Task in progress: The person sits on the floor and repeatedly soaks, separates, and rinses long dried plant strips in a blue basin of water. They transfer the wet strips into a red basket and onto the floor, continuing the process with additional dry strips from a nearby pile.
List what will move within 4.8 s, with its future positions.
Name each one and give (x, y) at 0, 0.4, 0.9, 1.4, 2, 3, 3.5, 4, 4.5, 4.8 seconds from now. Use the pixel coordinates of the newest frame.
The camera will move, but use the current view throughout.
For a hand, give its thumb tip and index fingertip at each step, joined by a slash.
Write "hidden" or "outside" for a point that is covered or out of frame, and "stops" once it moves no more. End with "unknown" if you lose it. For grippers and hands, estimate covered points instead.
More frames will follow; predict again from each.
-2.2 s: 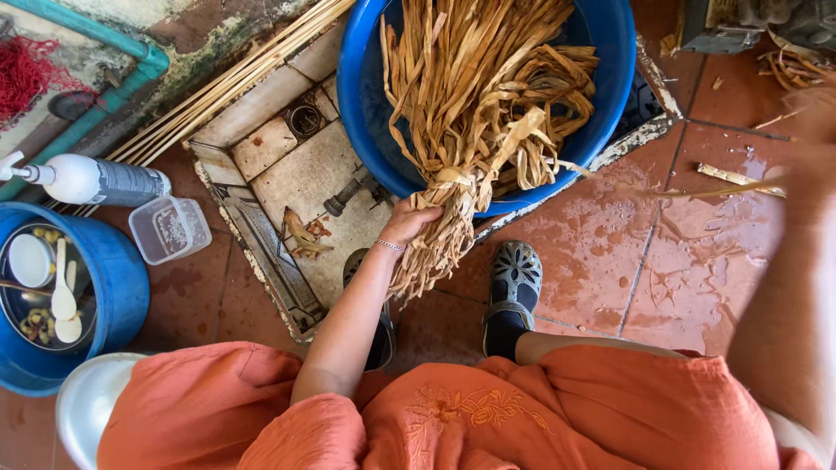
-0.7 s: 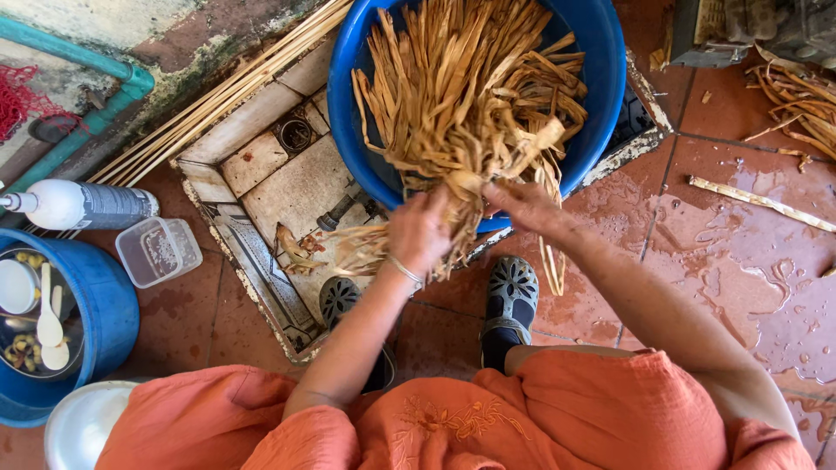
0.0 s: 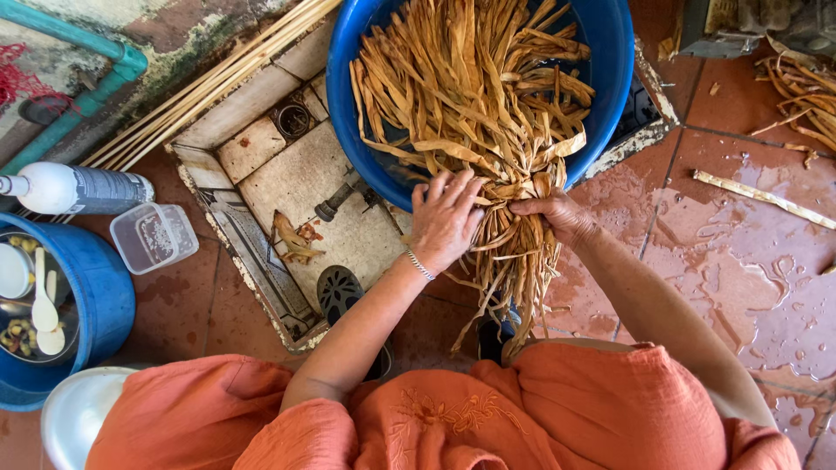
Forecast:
tied bundle of dried plant strips: (483, 144) (480, 137) (488, 144) (499, 138) (504, 129) (494, 130) (488, 127) (486, 130) (485, 136) (467, 122)
long tan plant strip: hidden hidden hidden hidden (539, 279) hidden hidden hidden hidden (538, 254)
left hand: (491, 215)/(481, 184) (545, 309)/(543, 270) (486, 214)/(480, 199) (521, 142)/(513, 140) (521, 173)/(534, 136) (492, 189)/(489, 188) (455, 182)/(450, 173) (451, 189)/(448, 197) (415, 187)/(431, 199) (479, 197)/(439, 170)
right hand: (510, 208)/(507, 190) (513, 198)/(523, 184) (515, 205)/(537, 178) (550, 179)/(537, 178) (557, 188)/(545, 188) (535, 205)/(526, 189) (510, 214)/(505, 182) (515, 202)/(507, 185) (507, 196)/(498, 184) (487, 175)/(480, 171)

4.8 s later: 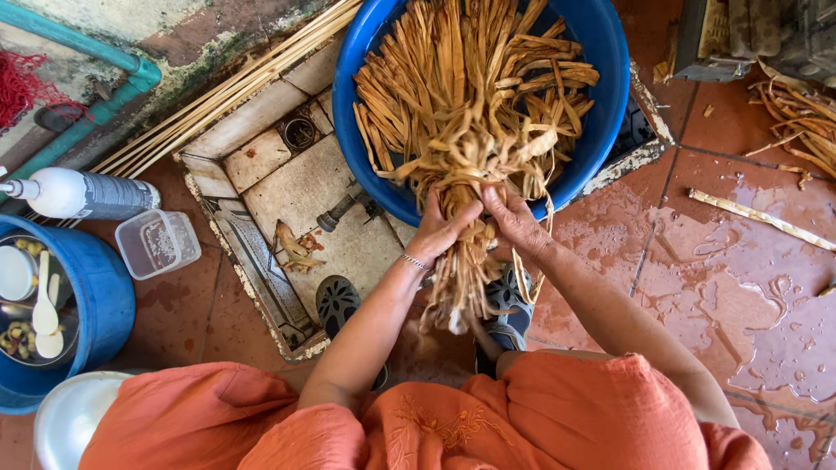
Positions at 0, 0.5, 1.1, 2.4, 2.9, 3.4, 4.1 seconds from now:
tied bundle of dried plant strips: (468, 137) (470, 110) (468, 112) (457, 114) (432, 103) stops
long tan plant strip: (536, 268) (585, 272) (554, 226) (545, 242) (505, 221) (543, 127) (524, 217)
left hand: (478, 210)/(439, 183) (431, 165)/(487, 144) (463, 196)/(472, 189) (444, 198)/(463, 162) (401, 133)/(439, 110) unknown
right hand: (486, 189)/(480, 185) (569, 175)/(569, 178) (548, 236)/(564, 224) (549, 233)/(553, 223) (516, 232)/(528, 210) (551, 125)/(559, 106) (576, 178)/(572, 177)

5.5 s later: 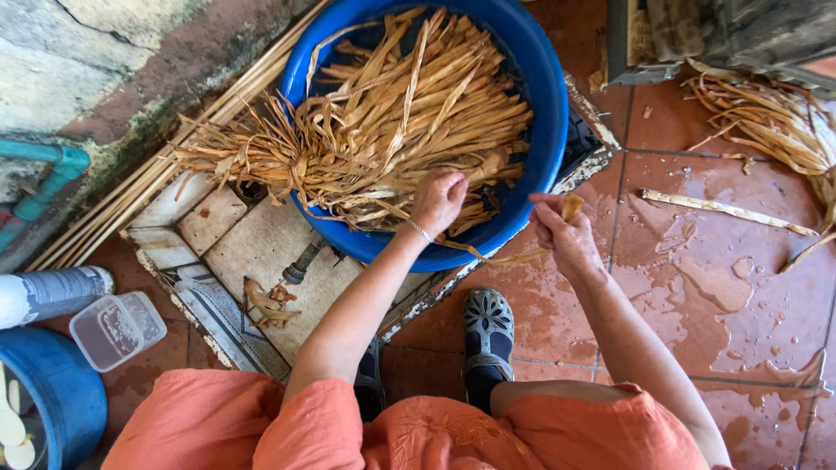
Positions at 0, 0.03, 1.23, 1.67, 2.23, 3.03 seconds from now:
long tan plant strip: (503, 257) (491, 256) (587, 218) (623, 238) (589, 248) (537, 264)
left hand: (471, 173)/(470, 169) (475, 178)/(475, 174) (670, 241)/(659, 219) (536, 281)/(526, 283) (421, 213)/(427, 197) (505, 227)/(504, 229)
right hand: (541, 203)/(533, 198) (538, 199)/(531, 192) (752, 159)/(751, 180) (796, 212)/(776, 214) unknown

